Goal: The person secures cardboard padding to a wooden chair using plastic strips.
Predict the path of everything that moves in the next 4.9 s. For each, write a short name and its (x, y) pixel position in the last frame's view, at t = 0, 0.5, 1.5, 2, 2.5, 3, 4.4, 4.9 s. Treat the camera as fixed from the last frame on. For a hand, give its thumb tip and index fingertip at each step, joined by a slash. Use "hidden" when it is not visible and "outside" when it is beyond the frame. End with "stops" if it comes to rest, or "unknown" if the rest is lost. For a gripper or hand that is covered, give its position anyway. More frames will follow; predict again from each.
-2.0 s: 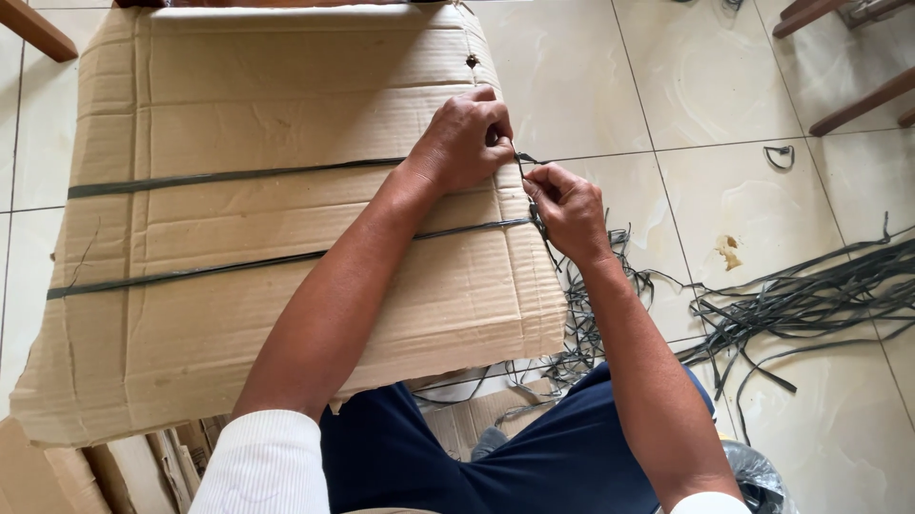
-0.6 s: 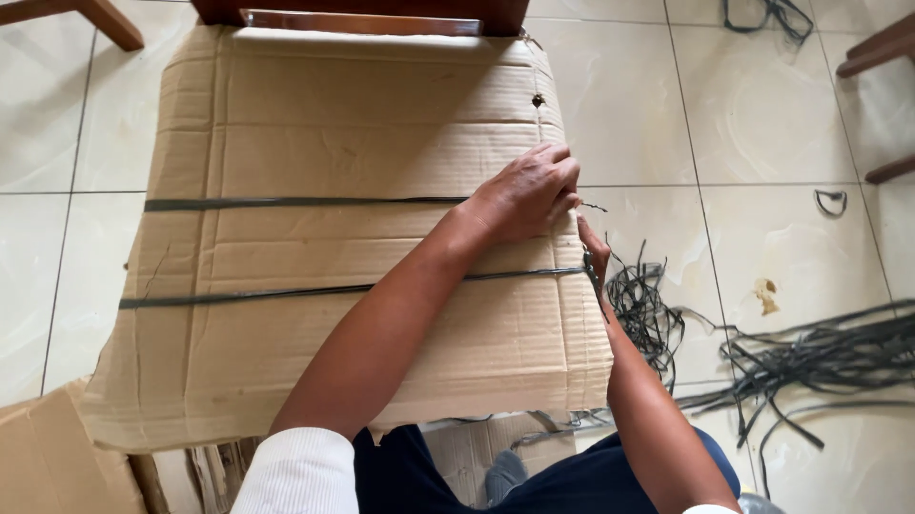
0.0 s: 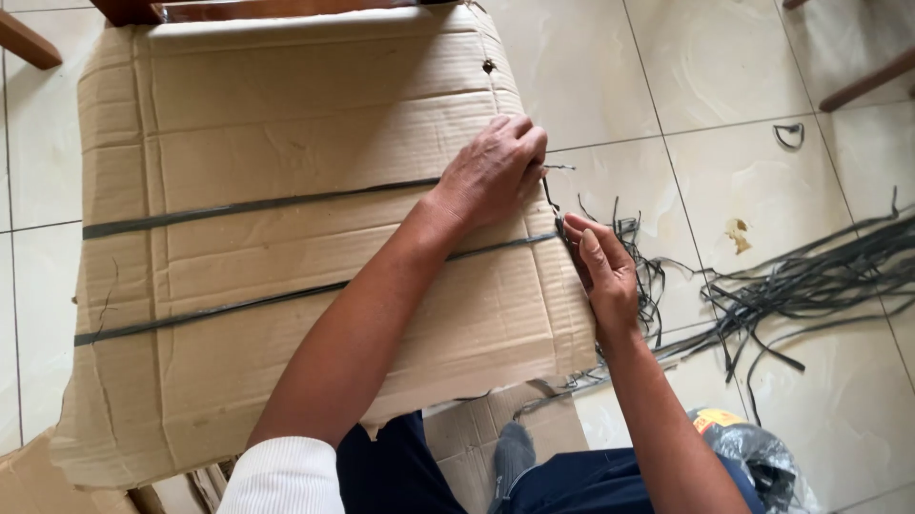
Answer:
black plastic strip: (315, 197) (357, 164) stops
black plastic strip: hidden hidden (611, 389) (595, 394) (545, 384) (545, 402) (303, 395) outside
left hand: (543, 169)/(532, 158) (599, 218)/(607, 195) (511, 417)/(506, 408) (511, 407)/(505, 401) (521, 384)/(521, 378) (532, 393)/(535, 391) (195, 432)/(207, 425) outside
right hand: (589, 234)/(569, 216) (584, 272)/(573, 251) (520, 423)/(524, 411) (506, 431)/(506, 419) (563, 385)/(554, 372) (570, 398)/(571, 386) (410, 380)/(418, 350) (451, 375)/(458, 337)

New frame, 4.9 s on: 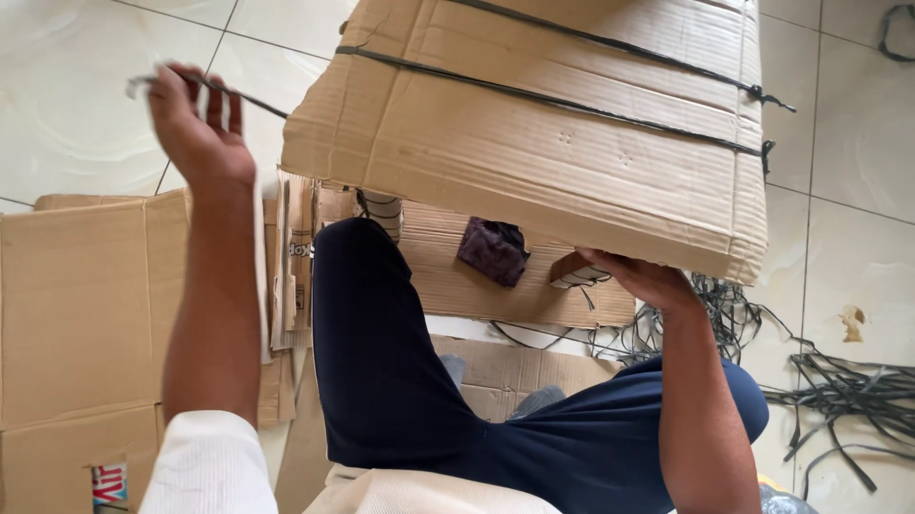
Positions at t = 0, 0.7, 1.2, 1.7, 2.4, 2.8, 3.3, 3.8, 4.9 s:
black plastic strip: (265, 106) (369, 103) (478, 137) (490, 157) (494, 160) (504, 162) (507, 161) (508, 156) (499, 164)
left hand: (160, 72)/(178, 77) (544, 132)/(537, 126) (702, 183)/(681, 178) (780, 232)/(764, 216) (794, 215)/(783, 206) (799, 221)/(802, 195) (760, 227)/(812, 186) (779, 202)/(825, 181) (812, 193)/(813, 189)
right hand: (586, 252)/(592, 233) (732, 299)/(722, 281) (793, 261)/(784, 256) (801, 233)/(791, 232) (800, 239)/(809, 233) (814, 221)/(827, 211) (818, 211)/(838, 204) (804, 213)/(794, 226) (753, 229)/(749, 224)

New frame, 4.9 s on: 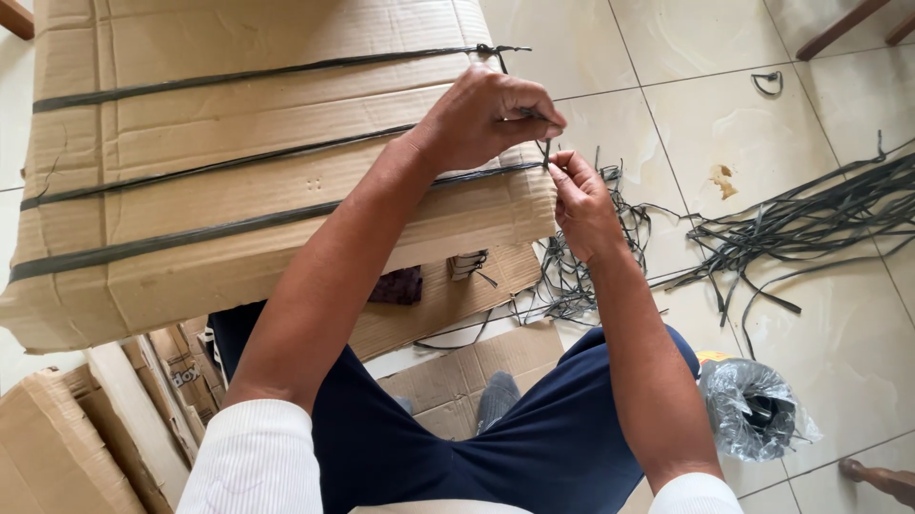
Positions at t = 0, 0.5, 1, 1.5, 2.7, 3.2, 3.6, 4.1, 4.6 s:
left hand: (555, 128)/(556, 123) (586, 114)/(577, 139) (583, 111)/(578, 126) (586, 118)/(595, 128) (538, 158)/(531, 144) (536, 157)/(535, 145) (533, 152)/(536, 145) (532, 156)/(544, 145) (528, 155)/(532, 148)

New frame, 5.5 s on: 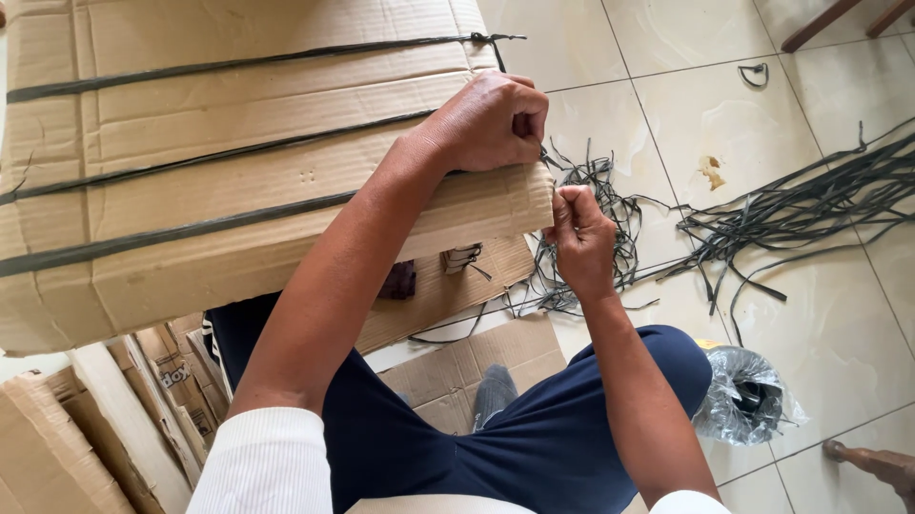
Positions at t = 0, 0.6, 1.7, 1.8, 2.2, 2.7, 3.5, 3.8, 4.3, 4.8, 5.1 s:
black plastic strip: (257, 216) (267, 205) (285, 193) stops
black plastic strip: hidden hidden (510, 331) (516, 336) (525, 322) (532, 320) (488, 342) (529, 338) (487, 323) (408, 319) (362, 324)
left hand: (531, 150)/(527, 140) (554, 173)/(551, 166) (494, 351)/(501, 333) (498, 361)/(503, 344) (501, 365)/(505, 348) (496, 351)/(498, 338) (506, 309)/(512, 300) (481, 296)/(477, 281) (374, 272)/(377, 282) (188, 299)/(188, 302) outside/(8, 311)
right hand: (553, 195)/(549, 204) (548, 210)/(550, 190) (505, 342)/(512, 336) (503, 354)/(509, 349) (514, 365)/(518, 363) (558, 329)/(569, 315) (511, 310)/(513, 307) (488, 305)/(492, 302) (392, 308)/(393, 298) (272, 321)/(267, 317) (221, 278)/(231, 277)

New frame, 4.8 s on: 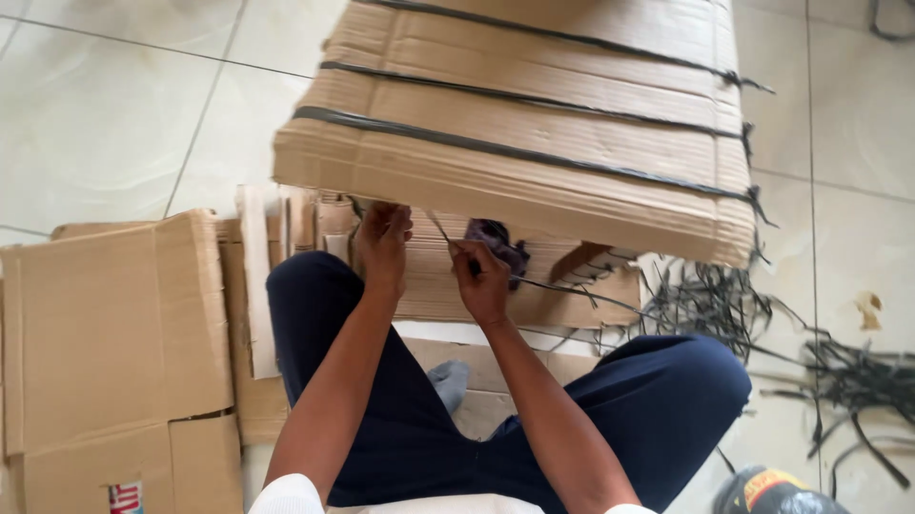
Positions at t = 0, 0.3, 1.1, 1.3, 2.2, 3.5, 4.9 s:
black plastic strip: (572, 291) (541, 278) (560, 282) (578, 289) (557, 249) (550, 242) hidden
left hand: (404, 206)/(402, 209) (297, 153)/(304, 161) (309, 134)/(323, 123) (292, 153)/(302, 142) (573, 286)/(558, 289) (513, 233)/(511, 226) (479, 228)/(484, 218)
right hand: (460, 249)/(458, 244) (437, 200)/(439, 202) (410, 180)/(418, 191) (442, 204)/(442, 197) (578, 267)/(573, 262) (596, 261)/(591, 264) (607, 230)/(608, 219)

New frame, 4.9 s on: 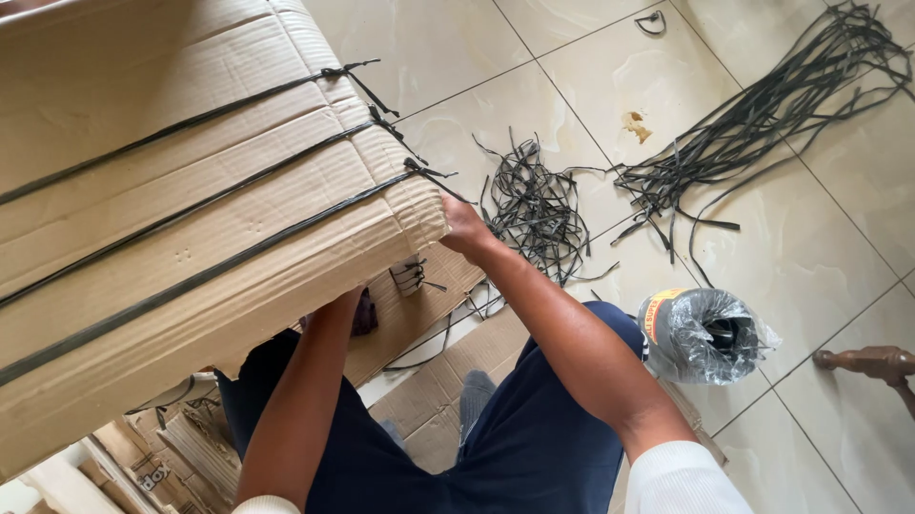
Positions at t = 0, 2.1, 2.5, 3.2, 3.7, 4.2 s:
black plastic strip: hidden (348, 61) outside (52, 229) (148, 149) (126, 205)
left hand: (321, 288)/(318, 277) outside (120, 49)/(115, 35) (272, 85)/(253, 40) (146, 180)/(144, 150) outside
right hand: (413, 218)/(410, 204) (394, 32)/(389, 32) (335, 38)/(336, 43) (283, 92)/(270, 83) (278, 102)/(273, 97) (267, 112)/(261, 112)

